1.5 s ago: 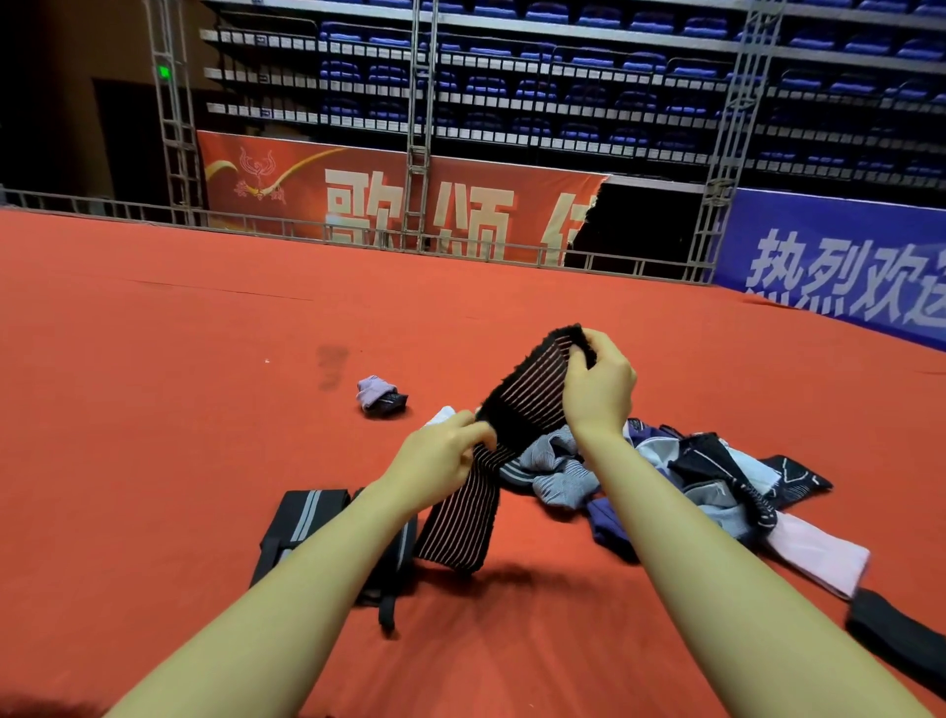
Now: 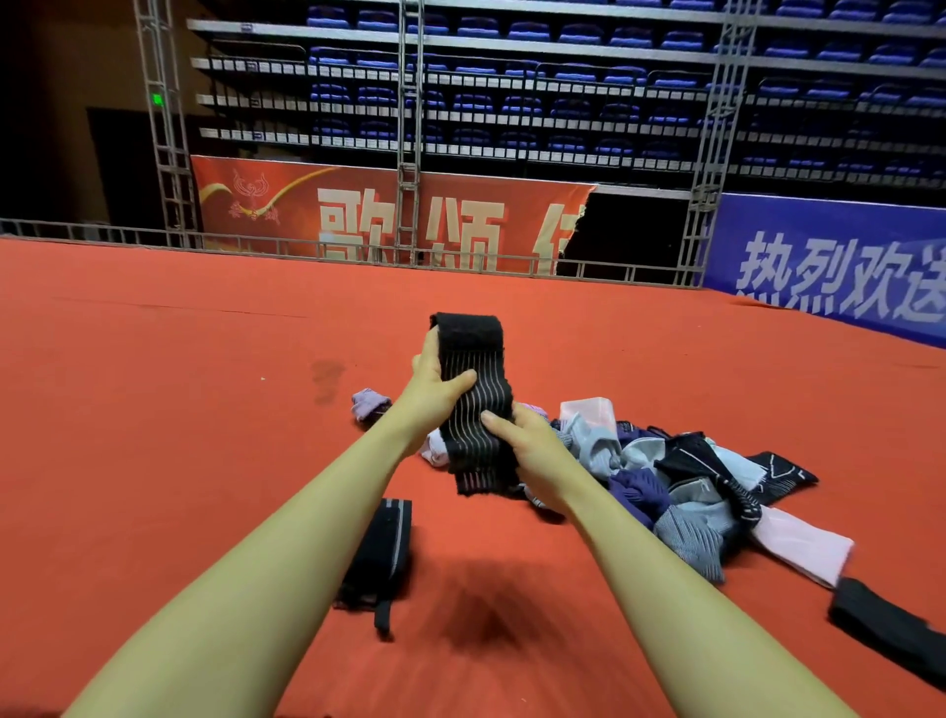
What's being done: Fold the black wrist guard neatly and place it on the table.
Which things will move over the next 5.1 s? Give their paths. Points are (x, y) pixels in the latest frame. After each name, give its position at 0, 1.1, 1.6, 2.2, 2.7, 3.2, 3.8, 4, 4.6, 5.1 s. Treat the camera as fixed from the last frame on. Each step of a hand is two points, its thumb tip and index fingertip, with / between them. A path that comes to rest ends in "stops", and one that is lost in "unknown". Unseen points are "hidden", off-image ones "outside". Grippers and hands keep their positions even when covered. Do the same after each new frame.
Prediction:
black pinstriped wrist guard: (476, 403) (483, 464) (463, 555) (470, 586) (459, 569) stops
black wrap with gray stripes: (495, 470) (495, 470) (495, 470) (495, 470) (495, 470) (503, 463) (551, 478) (560, 478) (556, 514) (550, 529)
left hand: (477, 374)/(464, 324) (468, 446)/(454, 417) (441, 539)/(440, 522) (465, 529)/(460, 521) (506, 500)/(505, 491) (477, 486)/(486, 473) (528, 459)/(518, 445) (552, 454)/(524, 436) (512, 448)/(510, 446) (542, 463)/(541, 464)
right hand: (478, 418)/(468, 412) (494, 461)/(518, 435) unknown

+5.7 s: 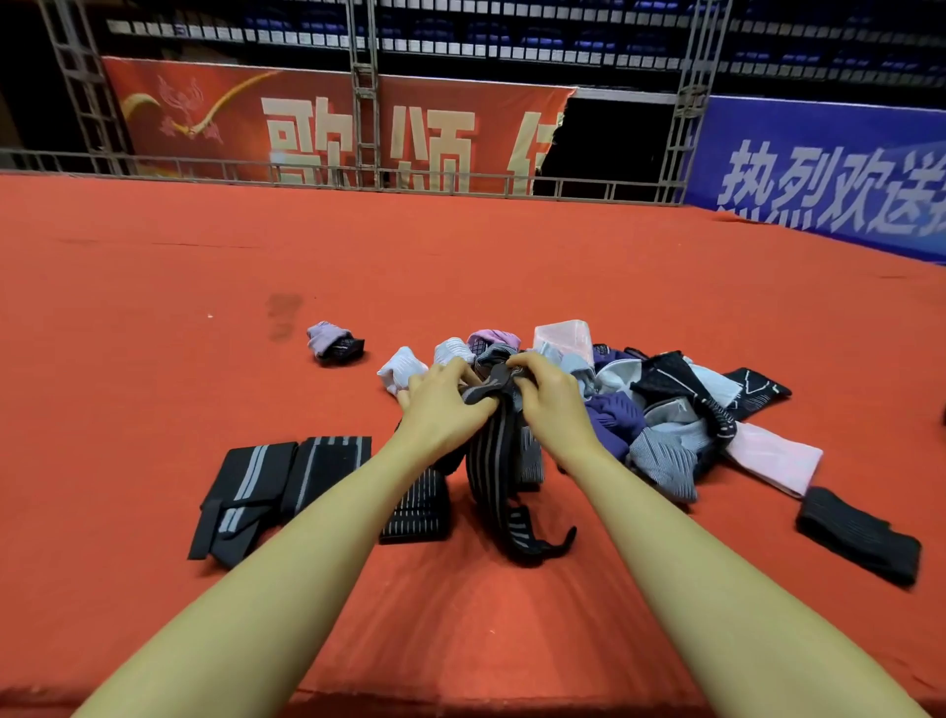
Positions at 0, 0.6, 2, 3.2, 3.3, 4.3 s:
black wrap with gray stripes: (495, 456) (490, 467) (493, 463) (471, 442) (445, 432) (439, 342)
gray and black knee pad: (503, 382) (519, 394) (545, 404) (563, 443) (571, 441) (580, 558)
left hand: (496, 393)/(480, 391) (490, 394)/(487, 420) (500, 389)/(518, 379) (445, 359)/(448, 373) (434, 354)/(437, 369) (417, 263)/(424, 278)
right hand: (522, 379)/(506, 367) (534, 385)/(521, 368) (548, 405)/(537, 392) (530, 401)/(526, 412) (547, 403)/(541, 410) (541, 314)/(521, 294)

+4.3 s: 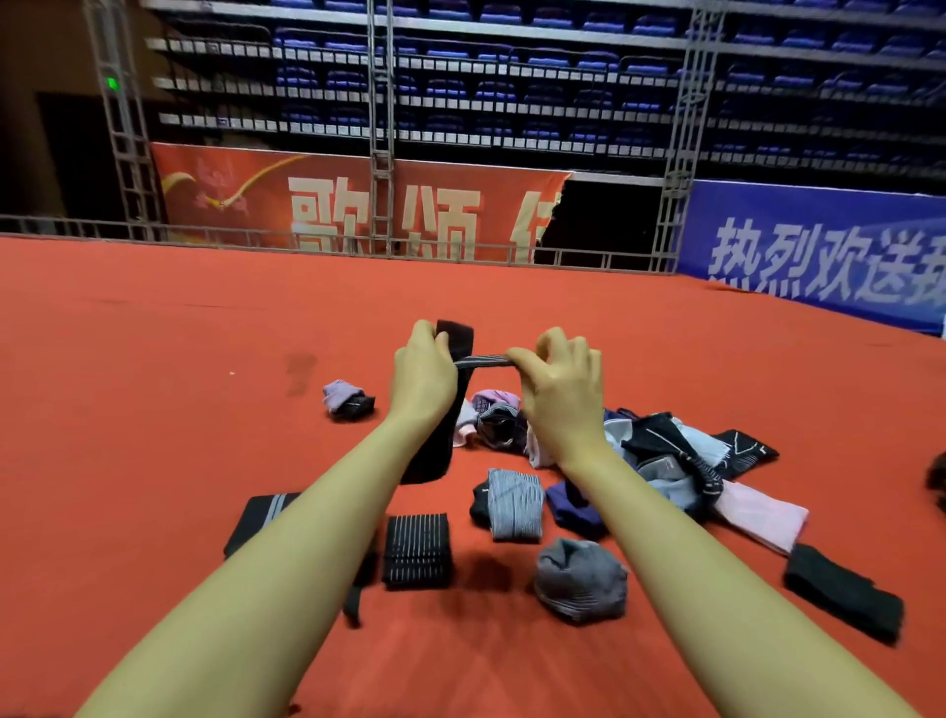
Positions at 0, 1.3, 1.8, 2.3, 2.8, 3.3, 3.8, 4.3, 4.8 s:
black wrap with gray stripes: (448, 400) (499, 395) (476, 381) (459, 456) (475, 439) (469, 437) (466, 400) (471, 413) (473, 424)
left hand: (432, 333)/(437, 345) (441, 386)/(455, 370) (429, 395)/(446, 402) (418, 356)/(410, 316) (459, 334)/(448, 336) (452, 354)/(463, 337) (466, 356)/(448, 369) (447, 350)/(430, 390) (463, 373)/(441, 391)
right hand: (536, 376)/(519, 360) (546, 379)/(536, 356) (515, 358)/(505, 337) (532, 379)/(509, 339) (506, 365)/(480, 345) (497, 372)/(496, 349) (492, 349)/(491, 346) (469, 371)/(472, 372) (495, 364)/(501, 371)

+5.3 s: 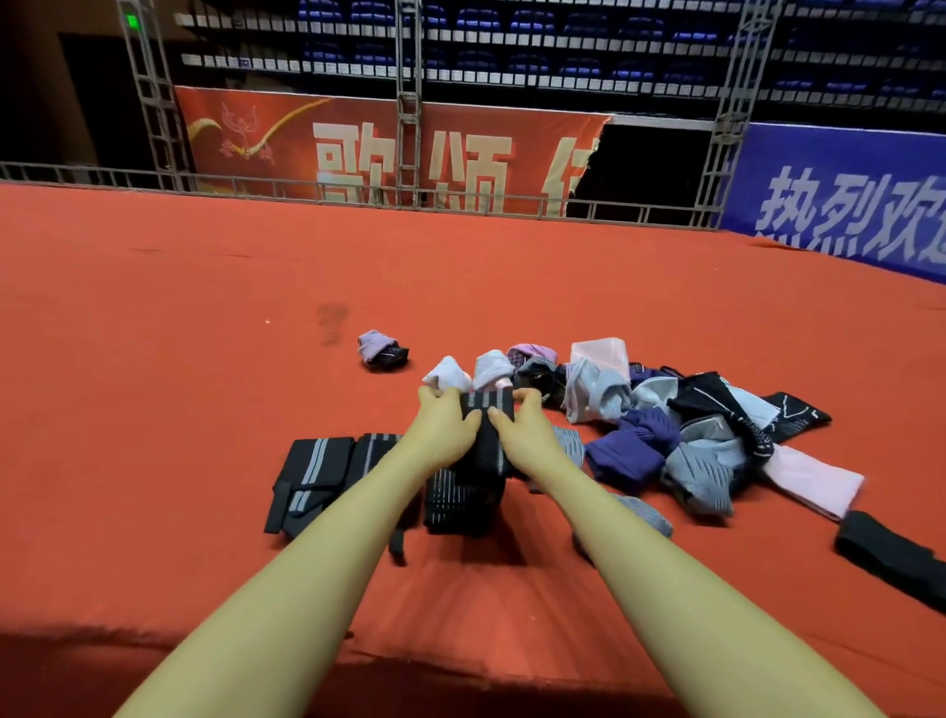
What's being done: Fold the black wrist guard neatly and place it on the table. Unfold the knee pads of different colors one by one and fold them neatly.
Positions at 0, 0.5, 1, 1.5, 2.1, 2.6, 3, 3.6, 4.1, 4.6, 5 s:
black wrap with gray stripes: (485, 434) (405, 442) (332, 468) (333, 479) (309, 465) stops
black pinstriped wrist guard with velcro patch: (893, 558) (893, 558) (893, 558) (893, 558) (893, 558) (893, 558) (908, 560) (743, 443) (604, 394) (562, 359) (558, 354)
left hand: (475, 409)/(461, 396) (390, 404)/(381, 395) (313, 437)/(311, 426) (319, 452)/(324, 438) (403, 419)/(411, 411) (681, 475)/(687, 476) (786, 521)/(797, 513) (729, 419)/(711, 392) (576, 363)/(572, 337) (543, 320)/(541, 298) (537, 336)/(521, 320)
right hand: (492, 409)/(508, 396) (411, 411)/(425, 400) (341, 446)/(367, 442) (338, 461)/(340, 444) (450, 429)/(434, 431) (746, 482)/(734, 474) (874, 537)/(873, 527) (770, 413)/(761, 402) (652, 372)/(638, 349) (590, 341)/(581, 336) (591, 317)/(578, 323)

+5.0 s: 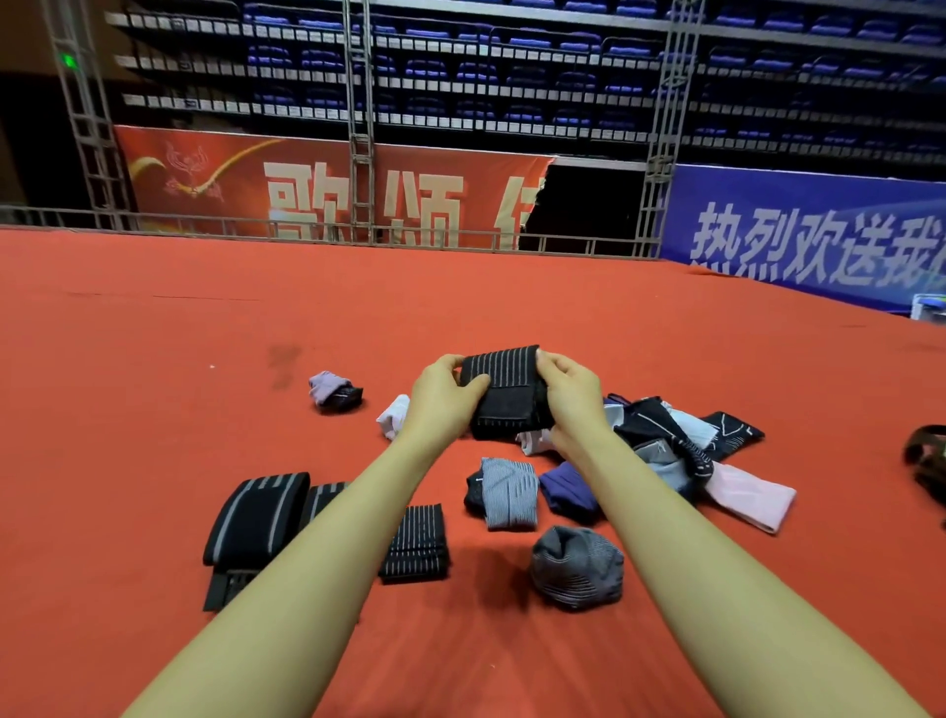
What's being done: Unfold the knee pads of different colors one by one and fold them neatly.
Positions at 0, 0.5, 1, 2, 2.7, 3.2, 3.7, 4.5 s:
black pinstriped wrist guard with velcro patch: (504, 391) (502, 401) (438, 489) (424, 553) (414, 542) stops
gray and black knee pad: (576, 565) (576, 565) (576, 565) (576, 565) (525, 500) (471, 442) (462, 422) (467, 415)
left hand: (484, 374)/(470, 357) (480, 388)/(463, 377) (419, 470)/(409, 457) (446, 500)/(446, 483) (529, 486)/(516, 476) (448, 421)/(462, 403) (450, 412)/(455, 393) (423, 410)/(425, 395)
right hand: (535, 353)/(523, 359) (536, 362)/(523, 369) (447, 466)/(463, 451) (487, 487)/(477, 486) (535, 485)/(538, 477) (480, 437)/(462, 431) (470, 424)/(489, 422) (464, 422)/(490, 408)

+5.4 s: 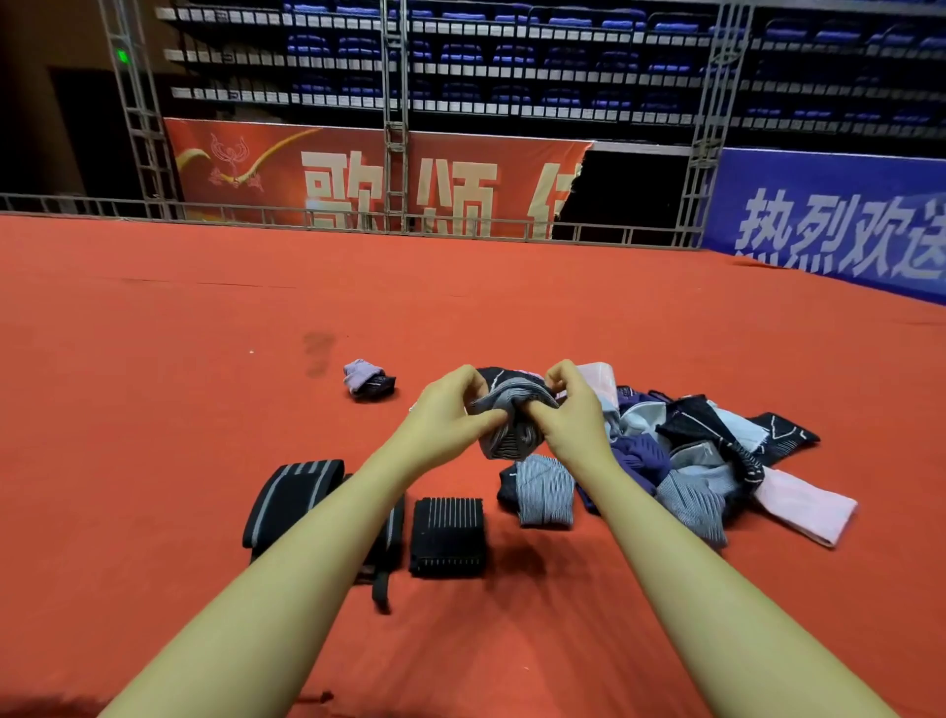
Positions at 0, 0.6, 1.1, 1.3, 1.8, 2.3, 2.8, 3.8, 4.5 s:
gray and black knee pad: (511, 412) (485, 418) (507, 395) (495, 395) (487, 409) (510, 381) (485, 434) (494, 439) (543, 406)
left hand: (506, 412)/(486, 404) (449, 385)/(439, 380) (449, 416)/(457, 387) (446, 420)/(448, 391) (444, 388)/(456, 355) (485, 383)/(475, 375) (463, 382)/(451, 380) (449, 386)/(450, 363) (510, 375)/(492, 378)
right hand: (526, 402)/(545, 397) (484, 440)/(501, 394) (539, 403)/(526, 372) (516, 391)/(510, 366) (501, 433)/(514, 424) (547, 379)/(562, 385) (493, 420)/(491, 409) (548, 401)/(540, 384) (537, 356)/(547, 315)

